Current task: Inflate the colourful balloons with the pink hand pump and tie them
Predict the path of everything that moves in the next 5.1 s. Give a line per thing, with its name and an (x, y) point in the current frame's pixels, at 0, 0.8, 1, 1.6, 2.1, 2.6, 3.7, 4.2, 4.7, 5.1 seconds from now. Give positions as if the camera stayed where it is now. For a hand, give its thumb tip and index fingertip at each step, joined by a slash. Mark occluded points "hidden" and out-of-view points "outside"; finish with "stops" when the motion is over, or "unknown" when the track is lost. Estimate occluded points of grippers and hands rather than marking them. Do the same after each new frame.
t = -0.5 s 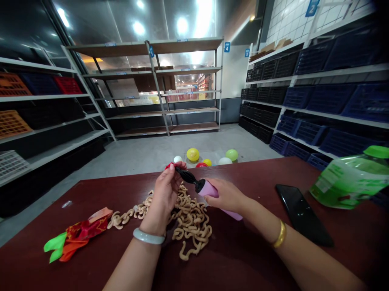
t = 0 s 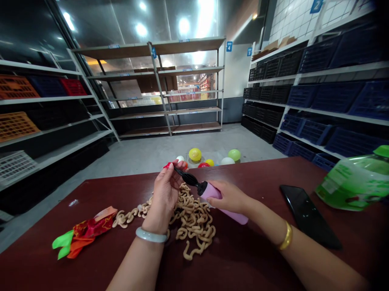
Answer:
pink hand pump with black nozzle: (211, 193) (213, 191) (213, 192) (200, 184) (200, 185) (199, 184) (204, 188) (201, 188) (205, 194) (202, 191)
red balloon with gold pattern: (167, 166) (172, 166) (171, 167) (149, 172) (157, 171) (155, 168) (118, 168) (146, 165) (105, 173) (143, 160)
left hand: (173, 164)/(176, 162) (173, 164)/(180, 167) (176, 164)/(180, 163) (154, 164)/(158, 166) (164, 165)/(168, 168) (155, 164)/(168, 159) (139, 163)/(144, 167) (172, 165)/(173, 171) (134, 165)/(136, 170) (169, 163)/(170, 169)
right hand: (208, 200)/(205, 192) (210, 200)/(204, 189) (209, 200)/(204, 191) (209, 194)/(203, 176) (207, 195)/(203, 175) (207, 195)/(202, 175) (212, 194)/(205, 179) (208, 195)/(201, 178) (218, 210)/(205, 191) (209, 202)/(198, 189)

